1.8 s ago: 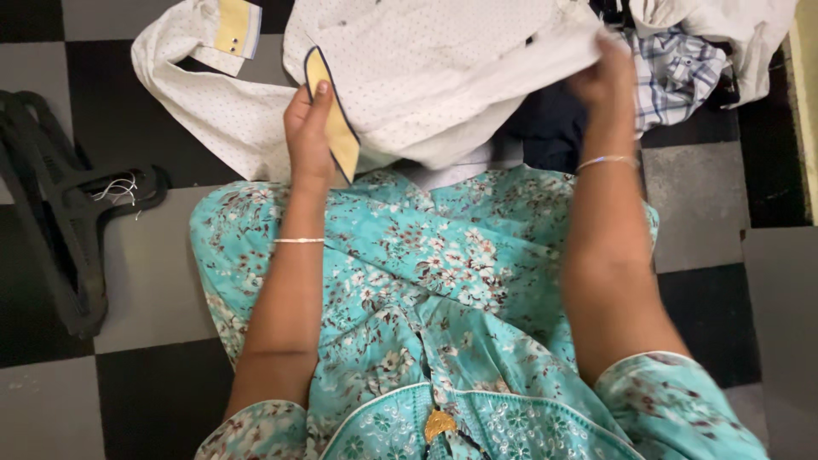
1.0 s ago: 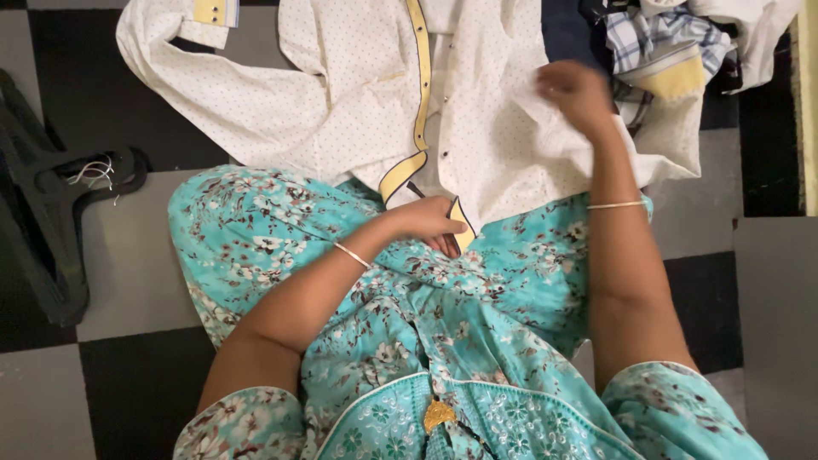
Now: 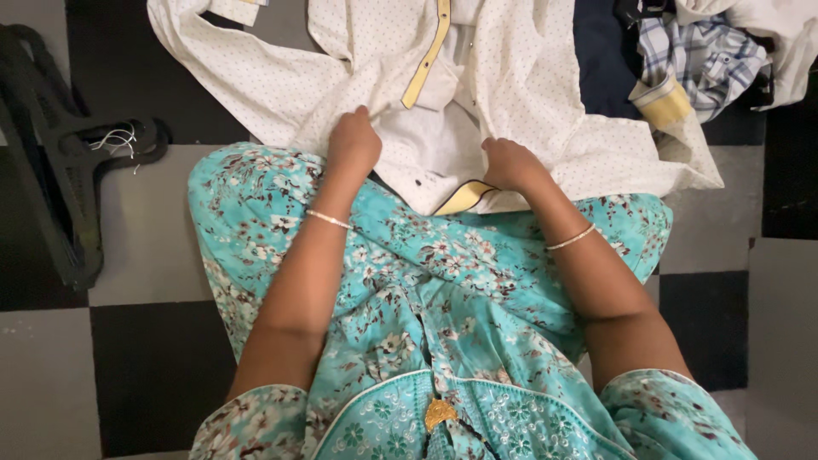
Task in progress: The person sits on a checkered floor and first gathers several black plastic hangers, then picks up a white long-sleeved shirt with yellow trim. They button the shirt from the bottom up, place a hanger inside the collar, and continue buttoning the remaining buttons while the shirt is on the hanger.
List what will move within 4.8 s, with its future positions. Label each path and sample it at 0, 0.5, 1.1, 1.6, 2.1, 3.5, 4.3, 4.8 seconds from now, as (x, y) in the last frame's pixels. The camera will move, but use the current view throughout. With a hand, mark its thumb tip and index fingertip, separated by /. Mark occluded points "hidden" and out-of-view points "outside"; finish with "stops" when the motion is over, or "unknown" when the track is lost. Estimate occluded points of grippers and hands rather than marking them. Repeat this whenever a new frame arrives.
white dotted shirt with yellow trim: (450, 83) (443, 109) (432, 109) (438, 102) (440, 102) (430, 84) stops
black plastic hanger with slots: (70, 151) (70, 151) (70, 151) (70, 151) (70, 151) (55, 157) (1, 127) (440, 78)
left hand: (367, 126)/(368, 116) (393, 189)/(386, 188) (307, 168)/(283, 138) (400, 177)/(404, 154) (419, 219)/(421, 204) (84, 197)/(50, 186) (68, 184)/(20, 167) (319, 130)/(328, 97)
right hand: (486, 174)/(484, 148) (502, 208)/(485, 179) (480, 210)/(470, 187) (476, 217)/(467, 185) (462, 211)/(461, 169) (461, 145)/(465, 119) (458, 140)/(458, 114) (528, 84)/(519, 68)

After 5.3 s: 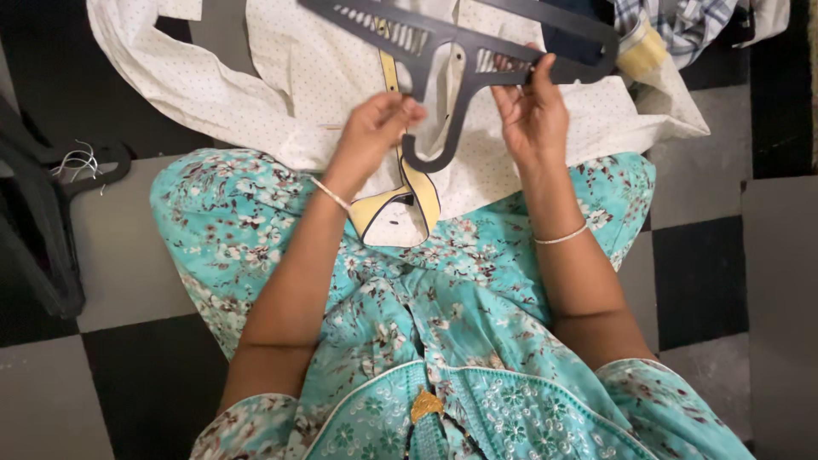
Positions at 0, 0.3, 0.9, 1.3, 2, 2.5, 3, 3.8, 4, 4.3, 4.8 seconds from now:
white dotted shirt with yellow trim: (396, 89) (396, 89) (396, 89) (396, 89) (396, 89) (396, 89) (400, 77) (395, 77) (399, 76) (401, 79) (390, 63)
black plastic hanger with slots: (458, 36) (374, 58) (320, 87) (330, 82) (375, 48) (287, 10) (285, 25) (439, 94) (468, 147) (440, 142) (466, 131)
left hand: (404, 100)/(407, 91) (385, 109)/(397, 102) (338, 109)/(345, 99) (288, 69)/(327, 76) (339, 90)/(354, 99) (326, 83)/(328, 91) (307, 91)/(309, 100) (446, 155)/(447, 160) (498, 203)/(503, 212) (515, 219)/(516, 228) (430, 176)/(425, 174)
right hand: (553, 55)/(526, 46) (470, 84)/(462, 74) (386, 103)/(384, 65) (390, 74)/(388, 68) (443, 43)/(434, 40) (421, 115)/(421, 97) (469, 161)/(471, 130) (525, 176)/(546, 145) (526, 172)/(545, 123) (440, 169)/(423, 103) (451, 157)/(437, 80)

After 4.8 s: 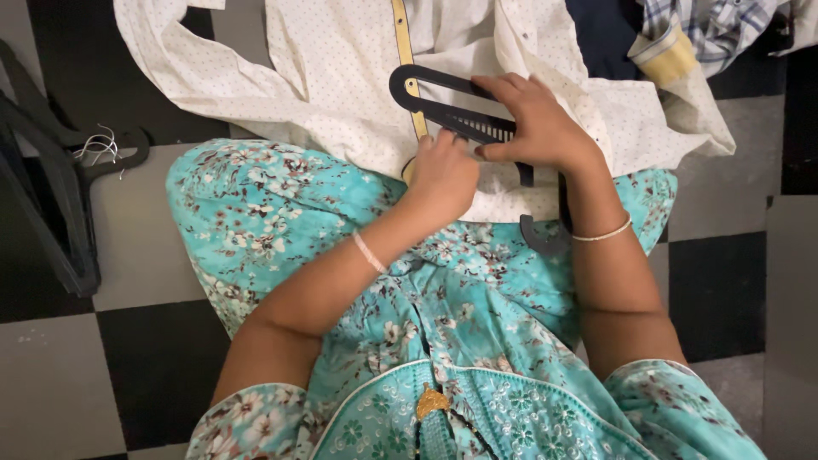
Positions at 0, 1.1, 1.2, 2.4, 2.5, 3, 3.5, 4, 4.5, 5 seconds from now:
white dotted shirt with yellow trim: (428, 61) (420, 69) (420, 66) (423, 67) (423, 66) (424, 69) (430, 89) (430, 99) (430, 105) (430, 108)
black plastic hanger with slots: (505, 132) (483, 168) (486, 167) (451, 163) (450, 165) (461, 165) (459, 185) (459, 189) (458, 188) (419, 201)
left hand: (459, 176)/(454, 174) (411, 179)/(430, 150) (422, 178)/(437, 135) (415, 166)/(426, 141) (414, 163)/(424, 139) (441, 213)/(453, 168) (478, 309)/(462, 291) (462, 310)/(466, 301) (466, 314)/(463, 296) (461, 285)/(455, 284)
right hand: (484, 158)/(475, 80) (411, 188)/(410, 173) (416, 189)/(412, 173) (440, 244)/(444, 221) (440, 254)/(439, 224) (473, 215)/(453, 196) (554, 149)/(552, 135) (575, 136)/(582, 123) (554, 173)/(559, 162) (441, 232)/(436, 212)

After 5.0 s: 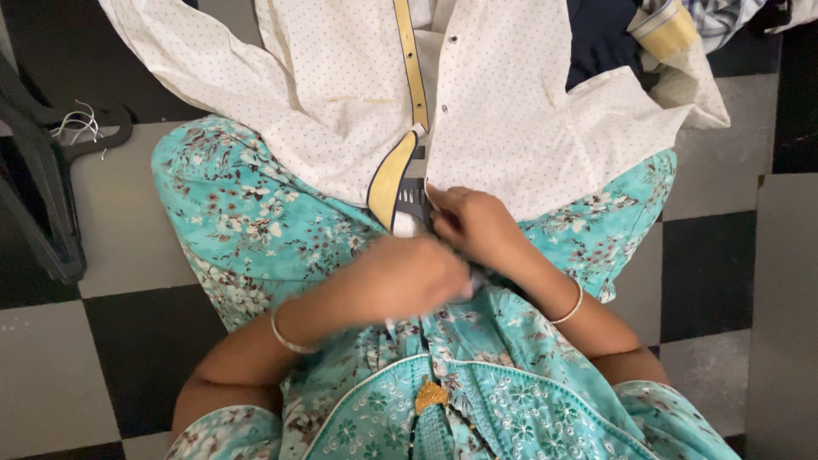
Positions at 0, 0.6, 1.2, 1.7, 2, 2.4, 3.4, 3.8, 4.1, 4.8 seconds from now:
white dotted shirt with yellow trim: (424, 89) (422, 84) (416, 83) (422, 85) (420, 88) (417, 85) (410, 77) stops
black plastic hanger with slots: (414, 188) (425, 202) stops
left hand: (457, 275)/(451, 273) (397, 130)/(395, 122) (410, 197)/(410, 169) (414, 222)/(407, 205) (419, 158)/(411, 165) (420, 135)/(399, 138) (400, 150)/(399, 151) (402, 150)/(397, 151) (404, 146)/(401, 149) (403, 138)/(398, 135)
right hand: (436, 220)/(431, 199) (443, 214)/(447, 182) (438, 212)/(422, 190) (457, 154)/(452, 154) (436, 154)/(428, 150) (435, 168)/(421, 162) (412, 161)/(423, 156) (409, 155)/(419, 157) (415, 146)/(424, 152) (422, 151)/(423, 143)

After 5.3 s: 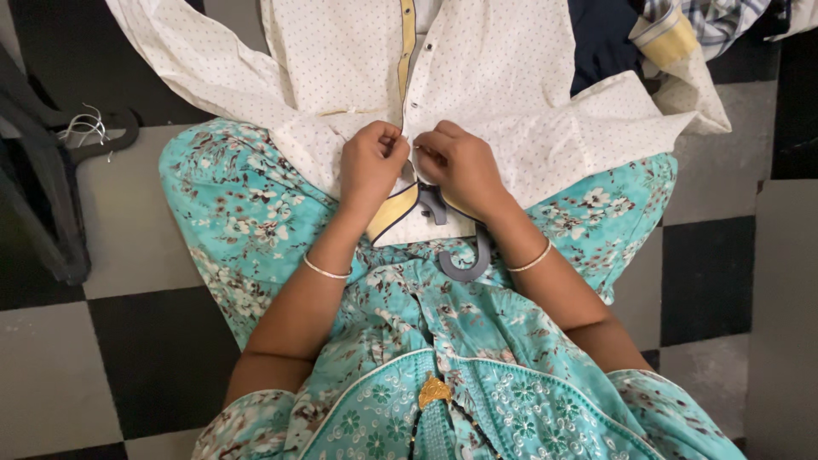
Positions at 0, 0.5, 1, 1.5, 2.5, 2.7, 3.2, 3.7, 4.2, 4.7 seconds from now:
left hand: (405, 139)/(401, 139) (410, 142)/(405, 141) (411, 145)/(405, 142) (413, 149)/(410, 142) (422, 147)/(423, 147) (422, 147)/(422, 147) (422, 142)/(418, 139) (421, 142)/(417, 143) (420, 144)/(416, 147) (417, 150)/(414, 146)
right hand: (423, 156)/(418, 145) (426, 152)/(423, 142) (430, 157)/(429, 148) (427, 155)/(432, 146) (435, 142)/(434, 141) (434, 144)/(434, 143) (428, 146)/(427, 141) (427, 146)/(428, 140) (431, 148)/(432, 142) (429, 152)/(432, 143)

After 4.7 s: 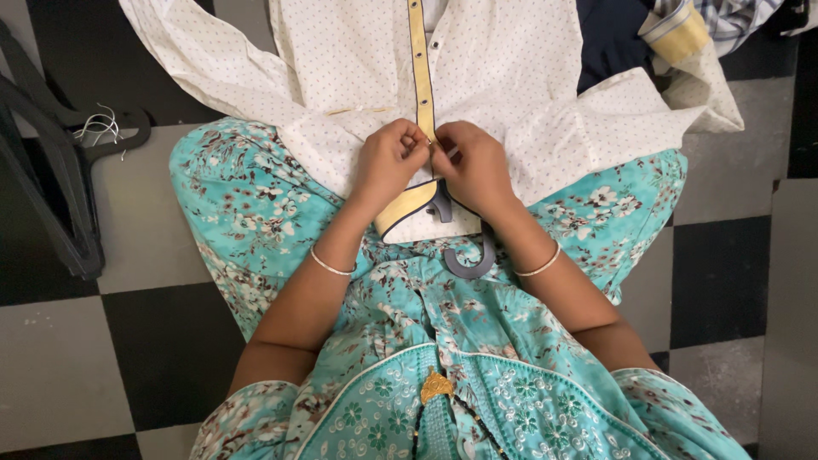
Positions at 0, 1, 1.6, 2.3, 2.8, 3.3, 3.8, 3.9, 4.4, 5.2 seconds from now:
white dotted shirt with yellow trim: (427, 80) (427, 78) (431, 68) (428, 68) (430, 70) (424, 70) (426, 66) stops
left hand: (425, 147)/(421, 144) (406, 136)/(403, 135) (448, 112)/(420, 91) (404, 113)/(406, 116) (408, 113)/(409, 113) (414, 103)/(408, 113) (408, 77)/(404, 81) (411, 79)/(406, 80) (418, 87)/(414, 89) (415, 89)/(412, 93)
right hand: (437, 149)/(439, 140) (438, 164)/(444, 167) (446, 164)/(444, 141) (426, 111)/(430, 105) (425, 118)/(429, 113) (432, 104)/(427, 106) (430, 97)/(432, 89) (430, 97)/(433, 88) (432, 100)/(428, 85) (434, 92)/(431, 87)

